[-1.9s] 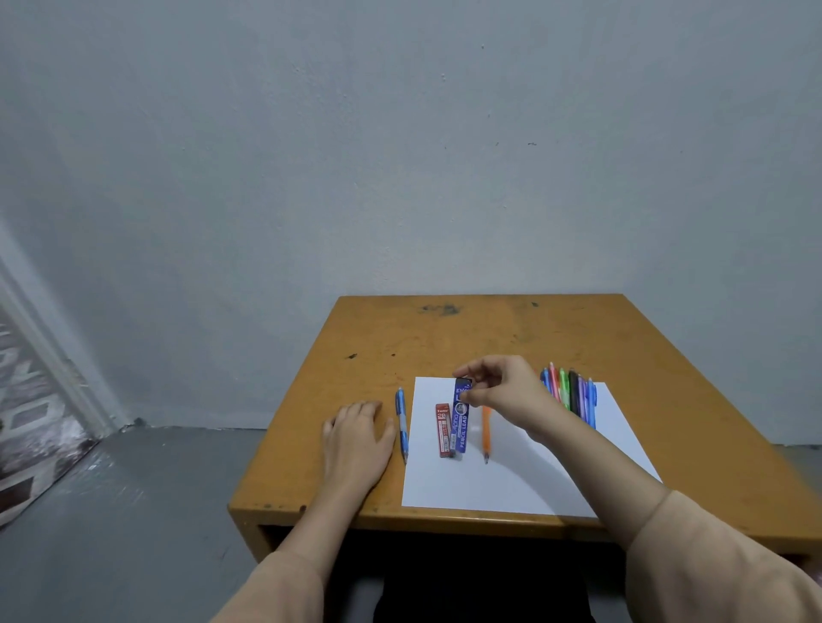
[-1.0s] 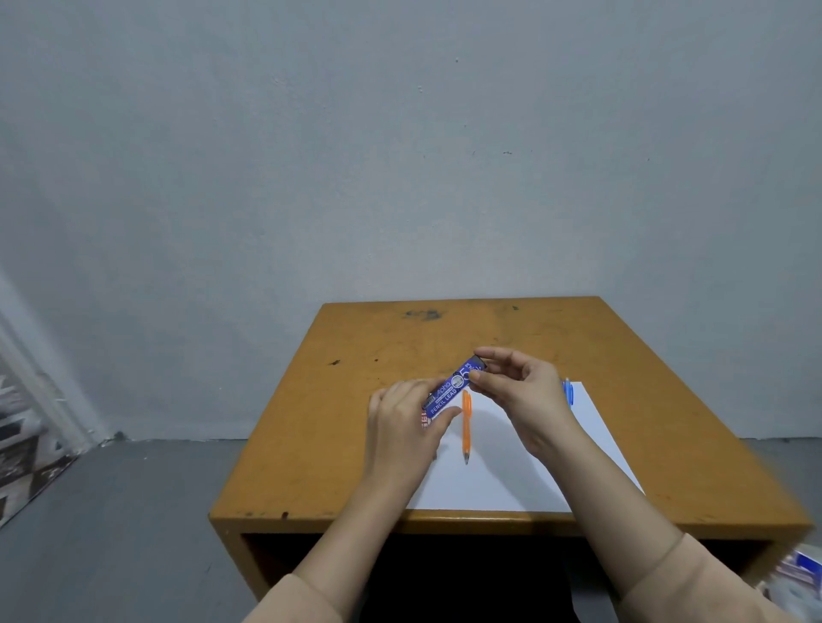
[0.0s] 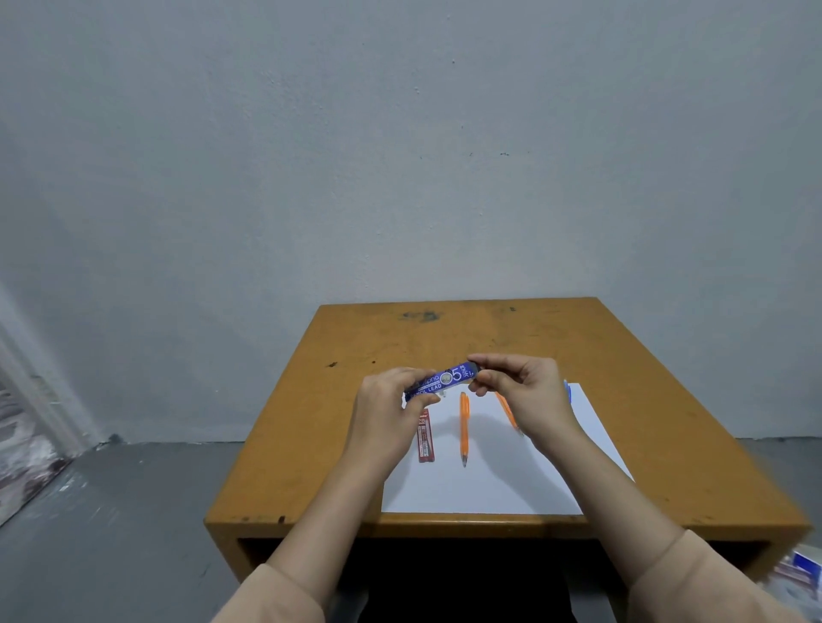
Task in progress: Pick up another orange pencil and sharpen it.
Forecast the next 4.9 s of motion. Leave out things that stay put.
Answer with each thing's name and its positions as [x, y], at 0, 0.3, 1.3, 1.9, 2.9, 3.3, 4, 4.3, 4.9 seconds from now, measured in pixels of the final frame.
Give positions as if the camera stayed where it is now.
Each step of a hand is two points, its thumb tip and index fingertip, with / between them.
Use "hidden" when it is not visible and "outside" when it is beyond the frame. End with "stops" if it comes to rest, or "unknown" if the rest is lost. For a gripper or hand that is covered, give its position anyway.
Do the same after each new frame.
blue pencil lead case: [442, 380] [439, 385] [462, 364] [458, 351] [460, 351] [458, 350] [465, 346] stops
left hand: [433, 389]/[435, 366] [427, 394]/[432, 372] [440, 369]/[437, 359] [401, 352]/[443, 367] [429, 359]/[444, 371] [430, 363]/[434, 372] [419, 357]/[424, 367] stops
right hand: [483, 374]/[469, 358] [485, 370]/[465, 361] [461, 365]/[458, 344] [488, 353]/[448, 307] [490, 356]/[451, 340] [486, 352]/[451, 338] [490, 357]/[459, 336] stops

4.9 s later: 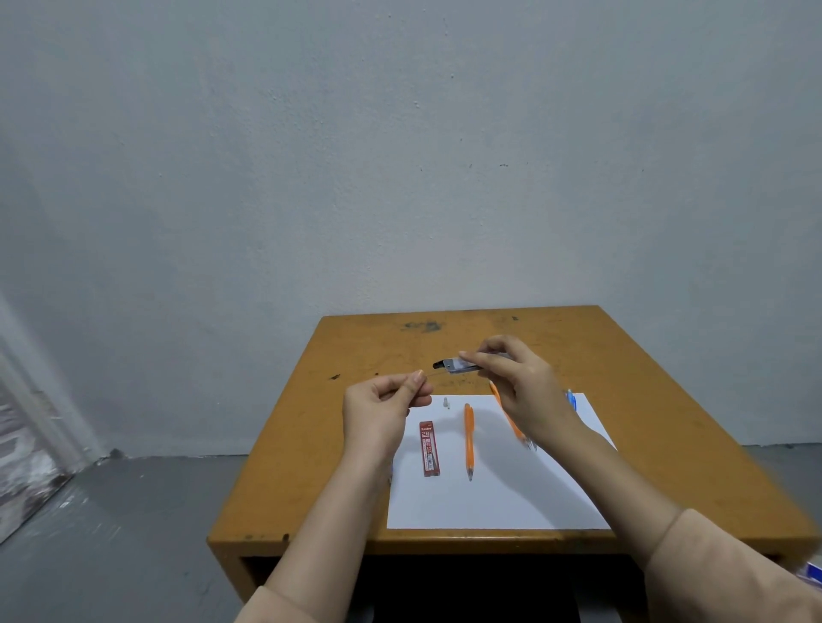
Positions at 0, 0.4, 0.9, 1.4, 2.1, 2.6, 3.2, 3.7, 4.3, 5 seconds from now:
blue pencil lead case: [469, 364] [470, 365] [468, 366] [473, 368] [481, 367] [465, 370] [455, 395] [452, 405] [446, 436] [440, 446]
thin pencil lead: [428, 374] [433, 375] [434, 379] [427, 381] [397, 401] [395, 417] stops
left hand: [419, 370]/[426, 378] [427, 375]/[424, 375] [429, 378]/[428, 376] [417, 380]/[419, 379] [379, 415]/[382, 413] [371, 431]/[373, 428] stops
right hand: [495, 369]/[467, 347] [495, 371]/[467, 348] [493, 371]/[465, 352] [503, 372]/[474, 352] [487, 376]/[475, 331] [465, 384]/[466, 334] [446, 397]/[449, 359] [453, 405]/[453, 371] [445, 427]/[444, 392] [436, 431]/[434, 411]

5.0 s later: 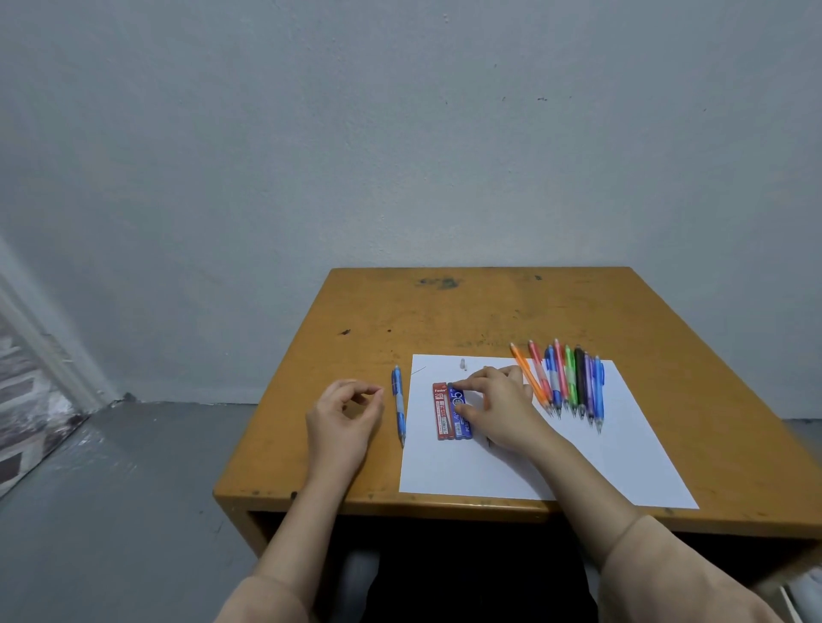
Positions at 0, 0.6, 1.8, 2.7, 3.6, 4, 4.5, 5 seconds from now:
orange mechanical pencil: [489, 407] [488, 407] [479, 371] [481, 389] stops
thin pencil lead: [406, 376] [410, 379] [417, 384] [415, 390] stops
right hand: [453, 394]/[451, 372] [486, 369]/[489, 357] [474, 368]/[465, 352] [454, 383]/[438, 375] [452, 383]/[438, 376] [450, 385]/[437, 378] stops

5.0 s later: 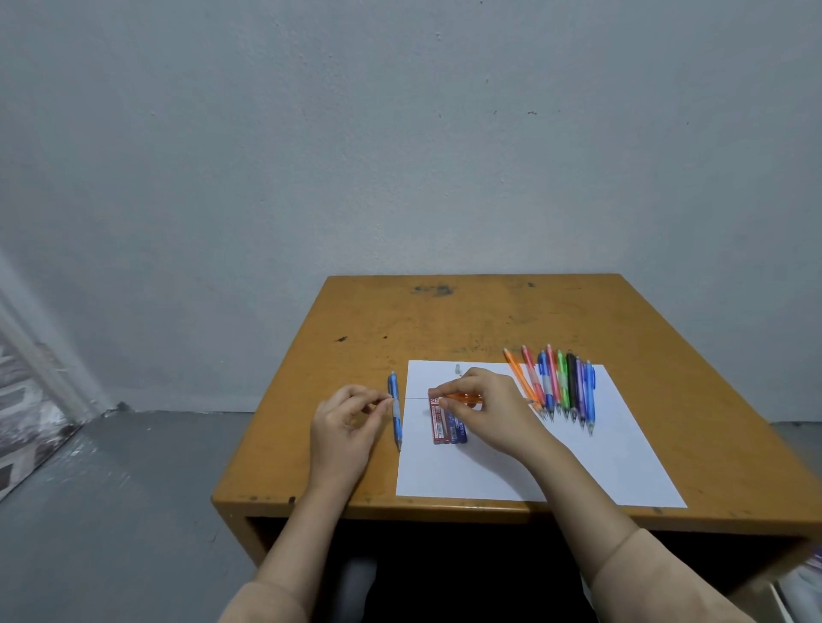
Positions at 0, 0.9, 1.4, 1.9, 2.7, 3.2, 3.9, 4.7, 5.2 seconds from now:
orange mechanical pencil: [473, 398] [474, 395] [474, 397] [478, 397] [472, 397] [474, 397] [468, 402] [475, 381] [449, 350]
left hand: [389, 405]/[391, 395] [388, 405]/[393, 394] [390, 404]/[391, 395] [386, 405]/[391, 393] [388, 405]/[391, 394] [390, 405]/[391, 397] [412, 403]/[409, 400] [455, 376]/[450, 341] [456, 356]/[453, 331]
right hand: [442, 394]/[429, 385] [448, 391]/[437, 382] [446, 392]/[432, 383] [448, 393]/[437, 383] [442, 393]/[429, 385] [441, 395]/[434, 376] [437, 401]/[428, 380] [457, 353]/[452, 338] [466, 327]/[464, 309]

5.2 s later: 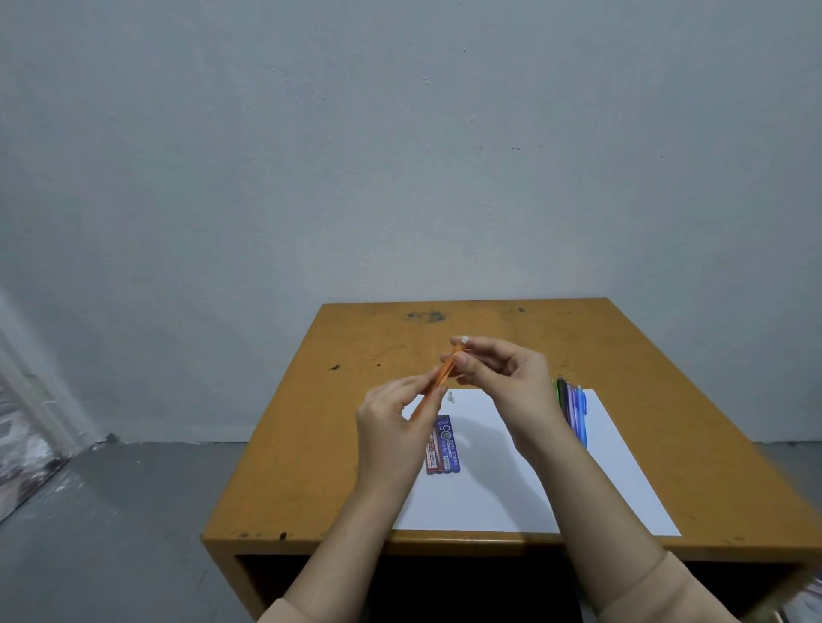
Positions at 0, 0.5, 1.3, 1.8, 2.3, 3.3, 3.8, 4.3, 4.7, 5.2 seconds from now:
orange mechanical pencil: [438, 380] [392, 412] [390, 411] [393, 414] [398, 413] stops
small white pencil eraser: [453, 401] [453, 401] [452, 398] [458, 397] [447, 386] [438, 392] stops
left hand: [445, 386]/[442, 361] [396, 424]/[393, 407] [400, 419]/[391, 404] [402, 421]/[395, 410] stops
right hand: [455, 357]/[452, 339] [466, 385]/[458, 377] [458, 396]/[454, 397] [460, 394]/[460, 392] [452, 390]/[447, 379] [446, 393]/[438, 382] [445, 393]/[437, 381] [441, 404]/[433, 386] [465, 379]/[445, 364] [451, 390]/[441, 381]

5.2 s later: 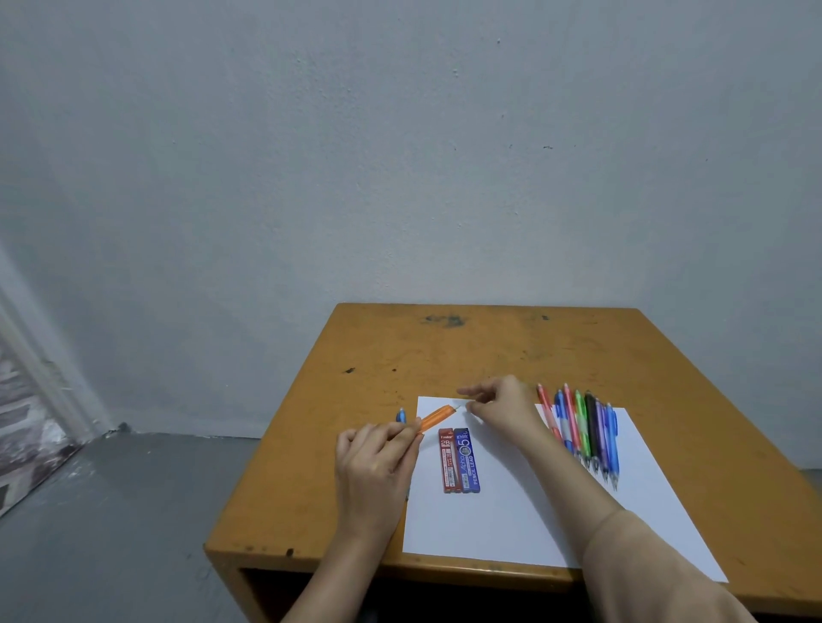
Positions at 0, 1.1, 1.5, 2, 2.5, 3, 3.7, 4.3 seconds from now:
orange mechanical pencil: [420, 426] [420, 427] [421, 427] [443, 426] [527, 416] [538, 415] [540, 421] [528, 397]
small clear pencil cap: [469, 406] [456, 402] [456, 404] [478, 401] [572, 385] [596, 382] [597, 388] [577, 359]
left hand: [422, 436]/[417, 420] [421, 436]/[415, 423] [423, 438]/[416, 423] [440, 434]/[437, 422] [494, 434]/[485, 467] [455, 410]/[509, 456] [497, 437]/[503, 445] [498, 434]/[500, 419]
right hand: [471, 401]/[460, 391] [464, 396]/[458, 386] [461, 401]/[459, 390] [460, 406]/[449, 400] [568, 370]/[541, 382] [588, 371]/[585, 396] [590, 372]/[571, 394] [549, 372]/[566, 344]

